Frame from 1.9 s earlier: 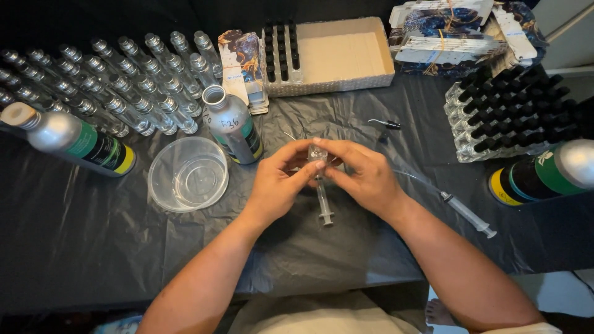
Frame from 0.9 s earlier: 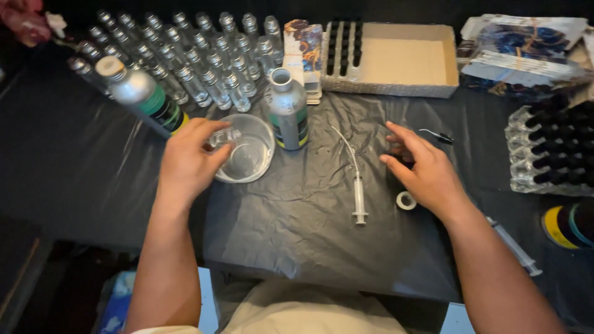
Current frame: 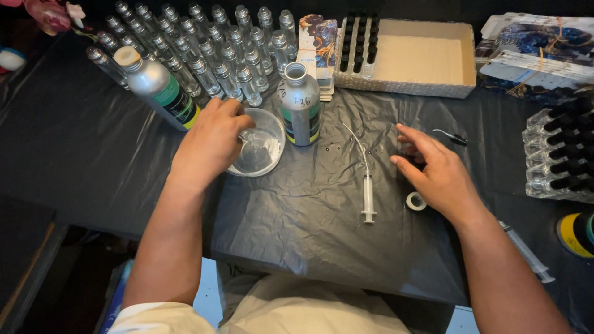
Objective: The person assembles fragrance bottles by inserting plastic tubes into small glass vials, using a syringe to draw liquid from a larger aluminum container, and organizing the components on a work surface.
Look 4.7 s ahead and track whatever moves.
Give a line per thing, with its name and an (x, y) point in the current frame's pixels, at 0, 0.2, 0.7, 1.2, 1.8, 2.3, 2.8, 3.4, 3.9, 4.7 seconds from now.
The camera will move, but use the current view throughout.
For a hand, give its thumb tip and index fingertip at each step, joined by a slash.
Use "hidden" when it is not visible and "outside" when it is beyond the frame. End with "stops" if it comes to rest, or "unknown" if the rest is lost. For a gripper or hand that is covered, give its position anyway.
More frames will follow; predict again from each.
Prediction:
small square glass vial: (241, 138) (245, 138) (250, 138) (250, 136) (251, 134) (250, 134) (248, 136) (242, 135) (254, 120) (380, 158)
left hand: (235, 140)/(243, 134) (235, 139)/(247, 137) (237, 135)/(248, 135) (236, 138)/(247, 134) (238, 135)/(248, 134) (246, 145)/(249, 130) (251, 148)/(246, 131) (246, 146)/(240, 130) (260, 132)/(251, 112) (385, 168)/(381, 148)
right hand: (396, 161)/(398, 126) (394, 162)/(396, 128) (395, 161)/(397, 130) (395, 164)/(397, 133) (395, 164)/(396, 134) (395, 164)/(396, 135) (395, 163)/(397, 134) (411, 151)/(412, 126) (470, 129)/(469, 118) (456, 147)/(458, 134)

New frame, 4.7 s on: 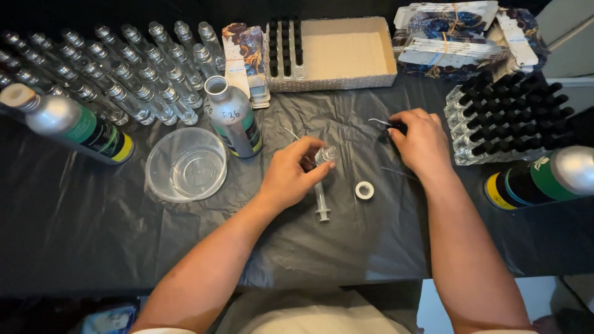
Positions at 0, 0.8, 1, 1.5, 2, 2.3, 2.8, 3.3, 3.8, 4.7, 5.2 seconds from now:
black spray pump with dip tube: (394, 126) (356, 138) (350, 141) (341, 148) (342, 148) (340, 151) (341, 154) (342, 152) (340, 145) (338, 145) hidden
black vial cap: (384, 141) (384, 141) (384, 141) (384, 141) (384, 141) (384, 141) (384, 141) (384, 141) (384, 141) (354, 138) (338, 144)
left hand: (330, 166)/(323, 147) (326, 159)/(321, 139) (326, 159)/(321, 140) (330, 161)/(330, 141) (332, 161)/(332, 140) (333, 163)/(333, 143) (332, 166)/(334, 149) (334, 167)/(336, 148) (329, 161)/(329, 138) stops
right hand: (393, 133)/(393, 121) (356, 142)/(352, 132) (351, 146)/(347, 136) (343, 151)/(338, 145) (345, 145)/(344, 132) (340, 152)/(345, 161) (339, 149)/(347, 166) (339, 152)/(347, 174) (357, 139)/(360, 136) (351, 145)/(350, 128) (339, 146)/(339, 133)

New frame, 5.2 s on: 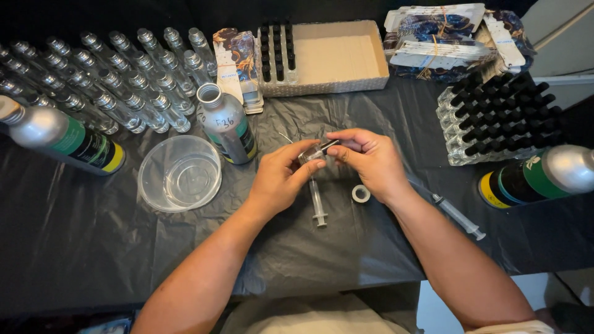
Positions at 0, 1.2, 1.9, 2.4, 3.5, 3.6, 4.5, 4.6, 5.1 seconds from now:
small square glass vial: (311, 156) (335, 108) (312, 80) (301, 80) stops
black vial cap: (329, 146) (349, 96) (313, 68) (301, 73) stops
small square glass vial: (459, 158) (459, 158) (459, 158) (459, 158) (459, 158) (477, 149) (386, 151) (358, 154) (316, 164)
black vial cap: (474, 151) (474, 151) (474, 151) (474, 151) hidden hidden (410, 140) (378, 142) (336, 151)
left hand: (321, 162)/(318, 141) (328, 157)/(317, 154) (337, 179)/(329, 172) (334, 180)/(328, 173) (336, 184)/(332, 178) (337, 184)/(333, 177) (339, 181)/(335, 168) (342, 178)/(335, 150) (328, 171)/(329, 164)
right hand: (330, 148)/(330, 135) (338, 120)/(341, 93) (309, 87)/(309, 70) (304, 89)/(306, 77) (457, 146)/(469, 130) (471, 150)/(491, 132) (397, 148)/(401, 133) (371, 149)/(373, 133) (337, 153)/(336, 137)

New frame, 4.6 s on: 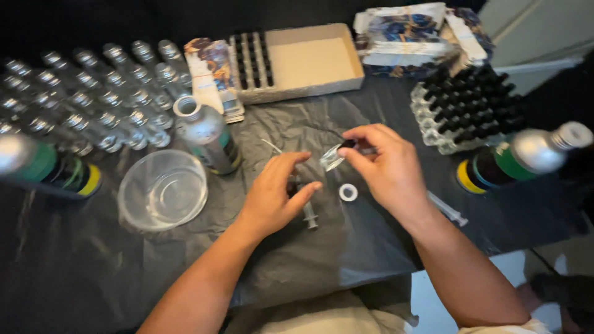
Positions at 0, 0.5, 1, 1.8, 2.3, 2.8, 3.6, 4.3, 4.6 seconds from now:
small square glass vial: (331, 159) (291, 172) (290, 176) (299, 182) (299, 184) (303, 183) (284, 161) (300, 162) (305, 157)
black vial cap: (348, 146) (309, 158) (363, 142) stops
black spray pump with dip tube: hidden hidden (307, 163) (316, 174) (313, 171) (323, 171) (344, 156) hidden hidden
left hand: (318, 183)/(309, 156) (304, 177)/(305, 170) (302, 179)/(303, 173) (313, 190)/(313, 181) (295, 166)/(304, 183) (298, 169)/(304, 185) (288, 157)/(294, 148) (301, 168)/(295, 147) (309, 170)/(295, 143)
right hand: (343, 152)/(344, 137) (311, 159)/(308, 143) (359, 152)/(360, 140) (311, 172)/(320, 186) (315, 180)/(306, 168) (318, 178)/(313, 169) (343, 163)/(341, 153) (308, 178)/(304, 143) (310, 169)/(307, 141)

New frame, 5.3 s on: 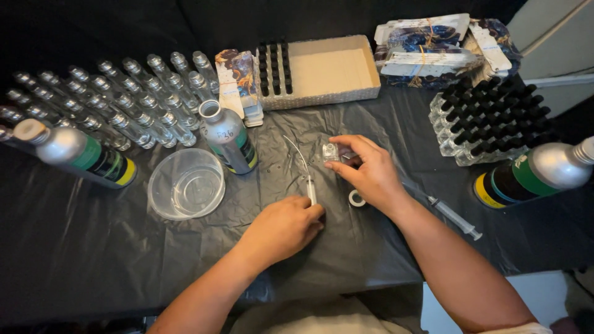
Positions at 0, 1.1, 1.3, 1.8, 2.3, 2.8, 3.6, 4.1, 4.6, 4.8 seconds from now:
small square glass vial: (330, 152) (337, 143) (338, 144) (334, 148) (329, 154) (327, 158) (325, 163) stops
clear syringe with curved tube: (312, 198) (279, 201) (250, 168) (106, 128) (166, 95) (178, 90) (161, 90) (161, 91) (159, 88) (157, 88)
left hand: (318, 229)/(315, 217) (297, 201)/(299, 185) (264, 179)/(263, 151) (83, 150)/(77, 110) (160, 81)/(173, 66) (176, 69)/(191, 58) (164, 67)/(177, 48) (154, 63)/(171, 41) (148, 63)/(165, 40) (145, 64)/(162, 38)
right hand: (330, 165)/(331, 140) (335, 155)/(341, 131) (335, 154)/(342, 130) (331, 160)/(334, 137) (328, 166)/(328, 143) (325, 170)/(325, 146) (324, 176)/(324, 152) stops

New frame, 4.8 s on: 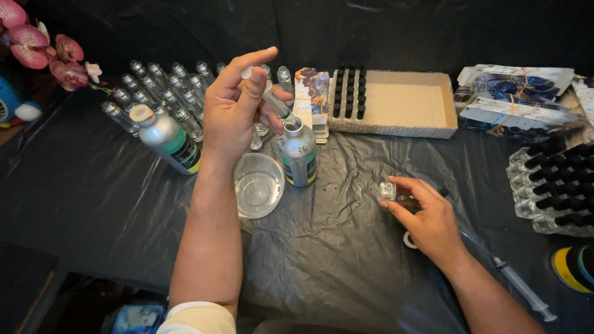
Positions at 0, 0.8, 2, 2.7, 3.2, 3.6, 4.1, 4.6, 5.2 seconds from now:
clear syringe with curved tube: (273, 98) (258, 88) (250, 88) (248, 87) (244, 87) (239, 85) (182, 76) (300, 129) (332, 141)
left hand: (259, 74)/(273, 52) (214, 69)/(262, 68) (213, 64)/(252, 74) (209, 61)/(250, 70) (204, 60)/(247, 71) (191, 63)/(239, 67) (109, 81)/(163, 52) (241, 124)/(288, 115) (287, 133)/(326, 128)

